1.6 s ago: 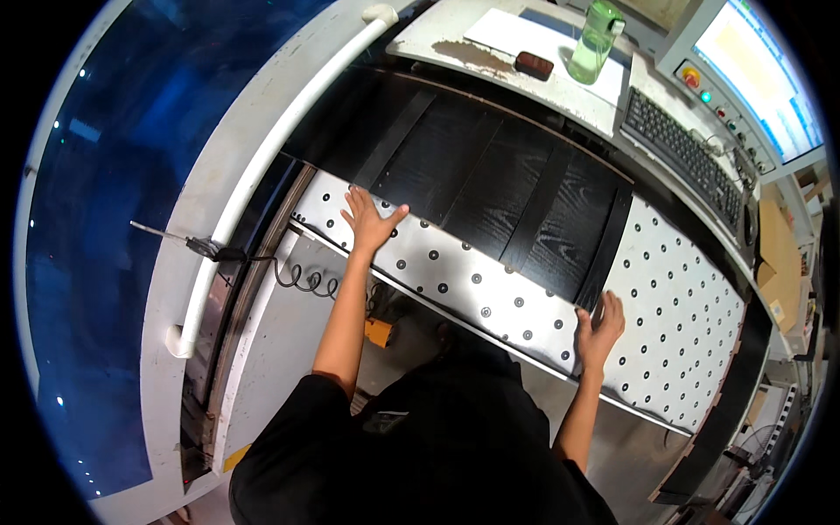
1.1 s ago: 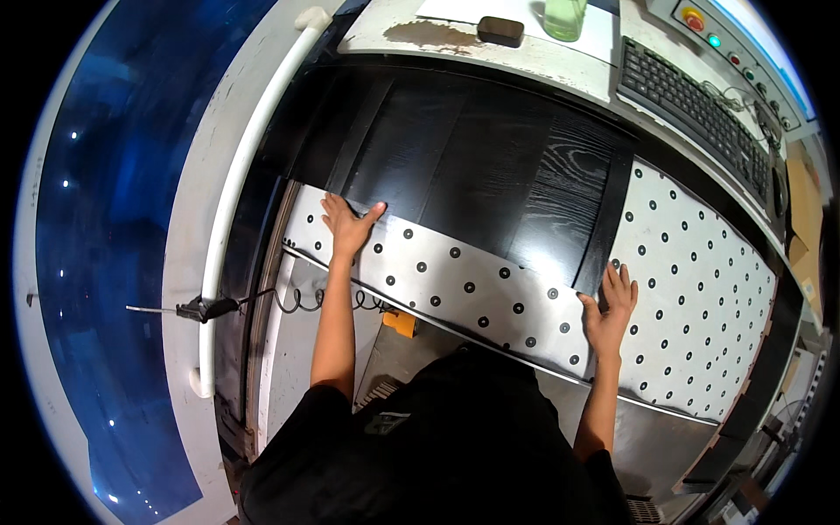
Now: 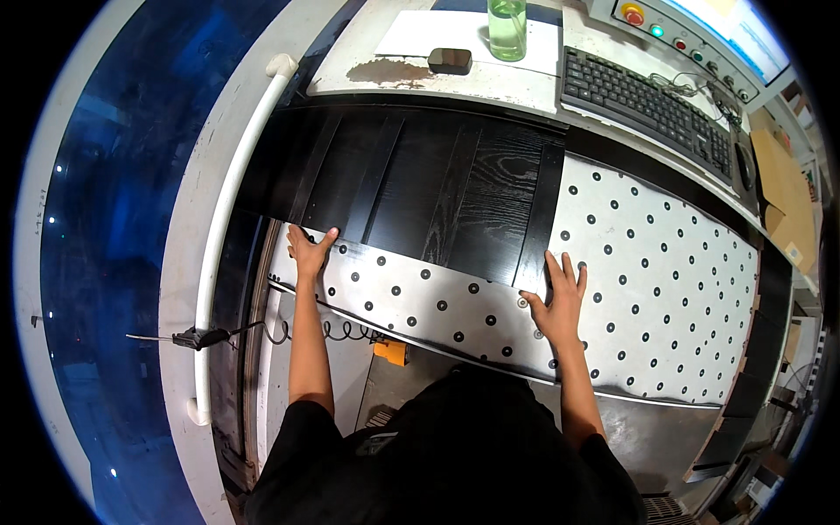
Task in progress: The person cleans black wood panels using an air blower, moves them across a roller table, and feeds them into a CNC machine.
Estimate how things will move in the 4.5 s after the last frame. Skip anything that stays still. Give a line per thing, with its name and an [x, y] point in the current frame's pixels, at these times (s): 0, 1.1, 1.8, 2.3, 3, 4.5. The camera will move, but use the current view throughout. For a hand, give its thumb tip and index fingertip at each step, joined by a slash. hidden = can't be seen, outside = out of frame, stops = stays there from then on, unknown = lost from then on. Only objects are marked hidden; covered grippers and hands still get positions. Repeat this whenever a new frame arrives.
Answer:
large black wood panel with battens: [409, 184] [391, 172] [408, 174] [415, 173] [371, 192] [392, 214]
left hand: [337, 232]/[297, 224] [340, 240]/[296, 226] [337, 240]/[291, 228] [335, 238]/[291, 227] [347, 226]/[299, 221] [562, 414]/[561, 409]
right hand: [523, 294]/[550, 257] [535, 300]/[556, 263] [530, 299]/[552, 263] [528, 300]/[549, 263] [531, 288]/[559, 256] [555, 472]/[553, 466]

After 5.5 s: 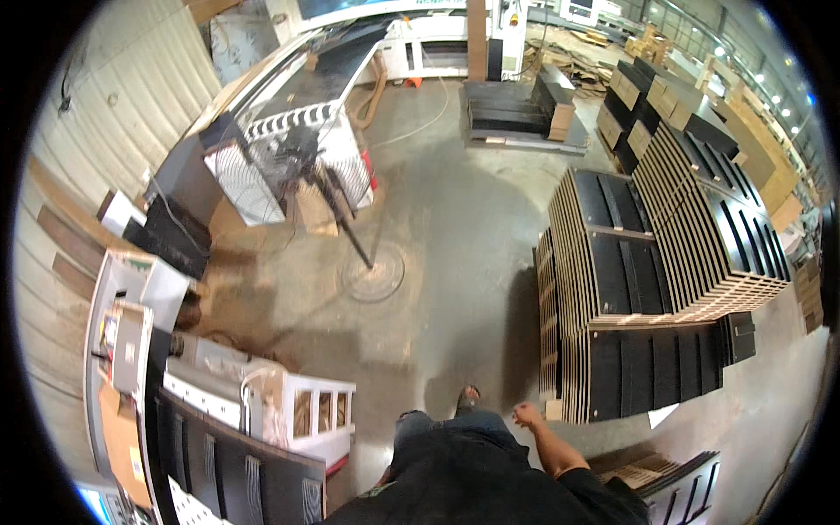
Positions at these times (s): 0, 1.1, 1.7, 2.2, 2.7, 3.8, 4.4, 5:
yellow air blower gun: hidden [410, 21] [410, 21] [410, 21] [410, 21] [410, 21] [396, 28] [391, 21]
left hand: [398, 463]/[399, 463] [435, 193]/[436, 197] [422, 163]/[422, 168] [414, 97]/[415, 99] [417, 78]/[416, 81] [369, 41]/[363, 40] [366, 42]/[363, 43] [353, 40]/[348, 40]
right hand: [515, 406]/[513, 413] [511, 245]/[509, 248] [496, 123]/[495, 129] [476, 126]/[477, 129] [449, 64]/[450, 67] [415, 30]/[416, 29] [401, 36]/[402, 38] [394, 27]/[396, 30]

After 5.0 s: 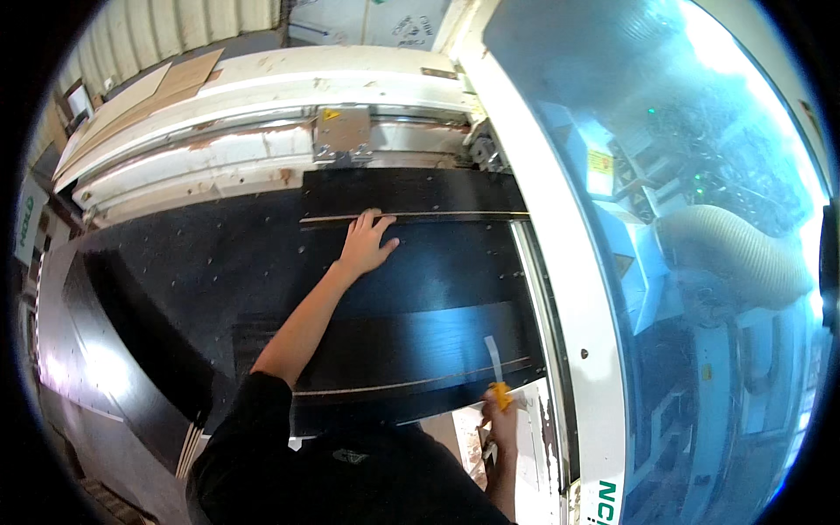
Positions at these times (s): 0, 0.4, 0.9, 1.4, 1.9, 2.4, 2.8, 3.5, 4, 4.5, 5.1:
yellow air blower gun: [500, 392] [528, 400] [538, 421] hidden hidden hidden hidden [535, 428] stops
narrow black wood panel: [413, 194] [412, 214] [362, 260] [338, 260] [328, 269] [244, 340] [153, 371] [99, 366] [105, 358] stops
narrow black wood panel: [390, 350] [390, 350] [390, 350] [390, 350] [390, 350] [390, 350] [390, 350] [358, 362] [392, 253] [405, 204] [416, 195]
left hand: [391, 242]/[390, 219] [398, 243]/[394, 213] [304, 292]/[300, 265] [231, 306]/[208, 294] [230, 304]/[216, 294] [131, 372]/[123, 378] [157, 380]/[130, 375] [135, 396]/[118, 385] [283, 289]/[272, 258] [316, 249]/[311, 220] [342, 232]/[334, 205]
right hand: [487, 392]/[483, 394] [514, 397]/[512, 399] [539, 409]/[554, 408] [434, 277]/[453, 259] [462, 249]/[485, 240] [417, 279]/[420, 280] [282, 406]/[278, 406] [397, 398]/[389, 370] [394, 293]/[391, 269] [435, 232]/[445, 213] [455, 225]/[488, 213]

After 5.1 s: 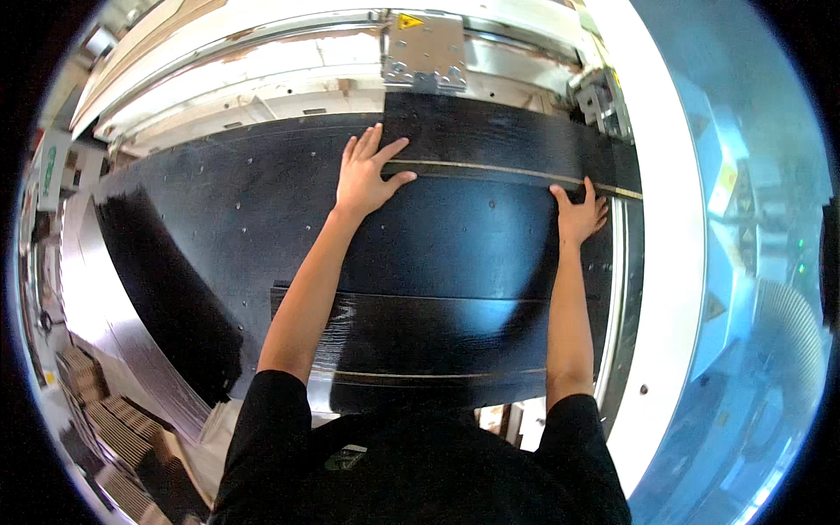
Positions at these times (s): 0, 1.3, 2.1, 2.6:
narrow black wood panel: [512, 140] [508, 143] [511, 143] [570, 151]
left hand: [412, 175]/[405, 139] [412, 176]/[390, 138] [408, 174]/[386, 140] [410, 241]/[399, 204]

